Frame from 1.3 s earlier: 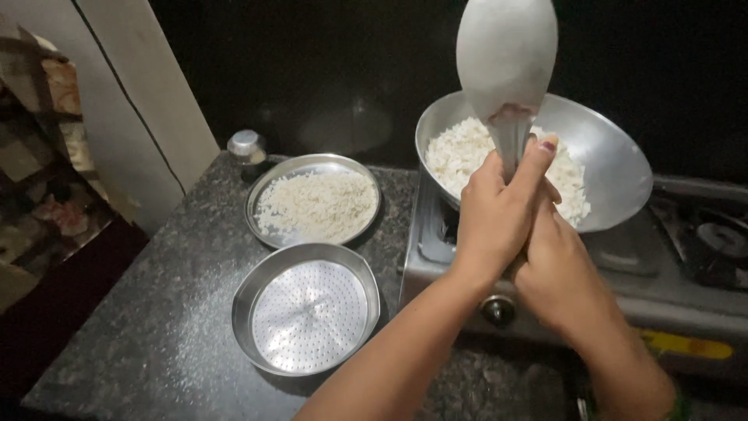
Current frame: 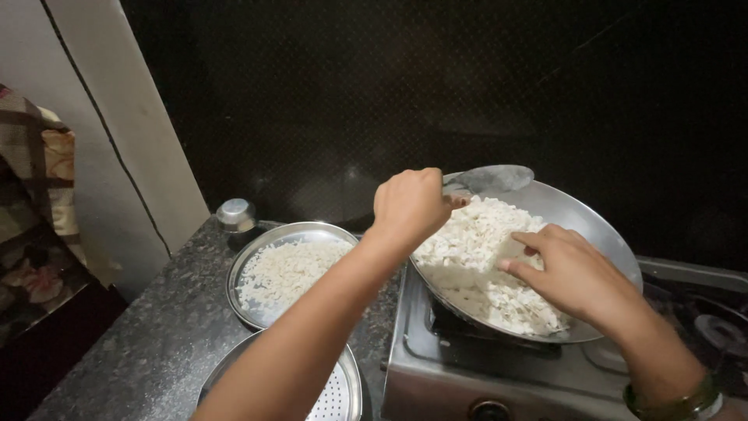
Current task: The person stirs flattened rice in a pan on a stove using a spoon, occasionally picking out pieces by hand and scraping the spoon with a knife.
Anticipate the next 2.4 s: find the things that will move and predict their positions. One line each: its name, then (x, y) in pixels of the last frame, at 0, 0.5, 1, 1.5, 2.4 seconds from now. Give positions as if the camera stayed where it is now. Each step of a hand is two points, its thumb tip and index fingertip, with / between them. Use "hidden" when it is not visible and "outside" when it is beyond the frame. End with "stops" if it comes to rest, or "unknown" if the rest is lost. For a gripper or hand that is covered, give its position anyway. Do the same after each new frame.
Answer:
metal serving spoon: (482, 180) (437, 190) (436, 203) (436, 207) (446, 221)
left hand: (468, 202)/(433, 201) (407, 187)/(403, 196) (418, 188)/(410, 195) (419, 188)/(414, 194) (429, 208)/(426, 213)
right hand: (500, 265)/(516, 241) (538, 277)/(565, 262) (534, 288)/(559, 273) (525, 290)/(553, 274) (530, 291)/(552, 277)

